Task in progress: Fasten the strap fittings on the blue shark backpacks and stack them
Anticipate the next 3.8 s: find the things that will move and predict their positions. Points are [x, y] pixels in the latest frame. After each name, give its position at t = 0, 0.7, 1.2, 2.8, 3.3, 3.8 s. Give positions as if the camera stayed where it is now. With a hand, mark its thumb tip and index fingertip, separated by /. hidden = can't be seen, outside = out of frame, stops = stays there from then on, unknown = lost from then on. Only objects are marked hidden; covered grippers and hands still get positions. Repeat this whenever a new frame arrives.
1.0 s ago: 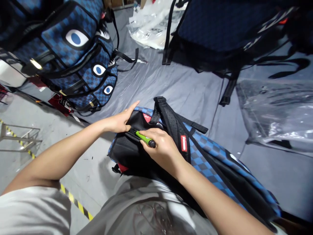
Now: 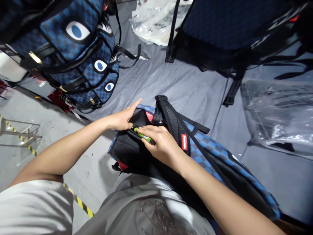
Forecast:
green pen-shaped tool: [144, 136] [146, 135] [142, 134] [250, 141] [295, 158] outside
right hand: [141, 137]/[133, 132] [144, 138]/[134, 132] [142, 137]/[133, 131] [247, 143]/[252, 137] [236, 143]/[241, 138] [305, 147]/[290, 144]

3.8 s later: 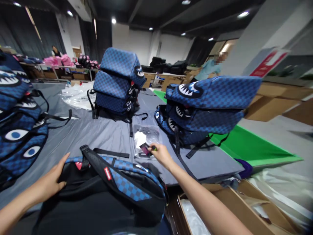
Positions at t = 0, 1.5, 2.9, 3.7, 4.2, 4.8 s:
blue checkered shark backpack: hidden [112, 193] [104, 185] outside [238, 61] [225, 67]
green pen-shaped tool: [154, 148] [99, 174] [135, 224] hidden hidden [200, 178]
right hand: [149, 149]/[148, 150] [75, 186]/[75, 190] outside/[112, 223] unknown

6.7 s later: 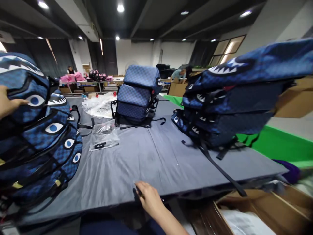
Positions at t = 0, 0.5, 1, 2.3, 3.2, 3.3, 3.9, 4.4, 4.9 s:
blue checkered shark backpack: hidden hidden [123, 195] [123, 194] [121, 193] [119, 191] [121, 193] [119, 185] [116, 180]
green pen-shaped tool: [138, 191] [138, 181] [171, 209] [158, 175] [158, 176] [153, 177] [155, 174] [164, 173] [158, 171]
right hand: [140, 192]/[133, 184] [131, 179]/[127, 173] [158, 182]/[157, 178] [144, 179]/[152, 167] [162, 162]/[153, 160] [156, 165]/[148, 162] [149, 167]/[151, 162] [156, 167]/[153, 170] [150, 167]/[149, 170]

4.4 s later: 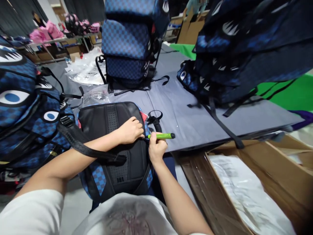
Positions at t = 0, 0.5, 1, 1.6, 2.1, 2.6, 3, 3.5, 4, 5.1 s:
blue checkered shark backpack: [115, 151] [112, 147] [111, 145] [113, 145] [114, 148] [115, 152] [101, 166] [126, 192] [129, 177] [127, 166]
green pen-shaped tool: [161, 136] [155, 136] [153, 133] [152, 132] [152, 129] [153, 132] [168, 155] [150, 158] [126, 168] [131, 133]
left hand: [143, 134]/[137, 132] [138, 135]/[137, 135] [137, 136]/[136, 135] [137, 135]/[135, 135] [137, 135]/[135, 135] [139, 134]/[135, 134] [135, 140]/[124, 139] [122, 153]/[117, 148] [114, 134]/[112, 118] [119, 136]/[121, 112]
right hand: [153, 132]/[150, 135] [146, 132]/[145, 136] [144, 131]/[143, 135] [143, 130]/[143, 135] [143, 129]/[143, 135] [143, 131]/[144, 135] [149, 147]/[150, 134] [141, 151]/[132, 146] [121, 156]/[115, 154] [124, 138]/[126, 122]

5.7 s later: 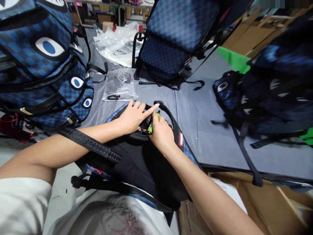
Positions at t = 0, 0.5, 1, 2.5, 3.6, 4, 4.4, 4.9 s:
green pen-shaped tool: [152, 125] [161, 129] [156, 133] [152, 135] [153, 136] [152, 136] [152, 136] [142, 135]
left hand: [141, 127]/[158, 104] [144, 127]/[160, 104] [143, 124]/[159, 103] [143, 120]/[151, 101] [143, 120]/[151, 101] [142, 120]/[151, 101] [140, 122]/[150, 101] [125, 128]/[140, 96]
right hand: [153, 129]/[152, 116] [153, 127]/[156, 117] [148, 135]/[145, 131] [150, 135]/[139, 134] [150, 137]/[140, 133] [149, 137]/[140, 133] [151, 138]/[143, 134] [135, 135]/[131, 128]

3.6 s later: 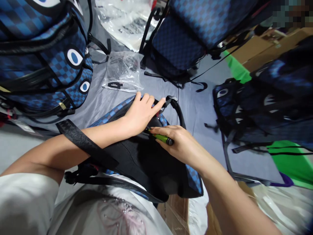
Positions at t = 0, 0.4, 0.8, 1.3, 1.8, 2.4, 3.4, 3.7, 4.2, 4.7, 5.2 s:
blue checkered shark backpack: [141, 151] [140, 152] [142, 153] [145, 159] [147, 161] [148, 163] [146, 159] [147, 158] [145, 158] stops
green pen-shaped tool: [161, 137] [160, 137] [160, 137] [150, 135] [149, 136] [147, 133] [147, 130] [144, 129] stops
left hand: [150, 117]/[163, 98] [149, 117]/[163, 98] [147, 119]/[163, 97] [130, 124]/[153, 91] [127, 115]/[151, 95] [123, 113]/[149, 91] [126, 110]/[146, 92] stops
right hand: [157, 137]/[147, 132] [156, 137]/[147, 132] [158, 139]/[150, 133] [142, 135]/[139, 126] [143, 136]/[140, 127] [140, 132]/[138, 125] [139, 130]/[134, 122] [140, 130]/[134, 122] [140, 129]/[134, 122] stops

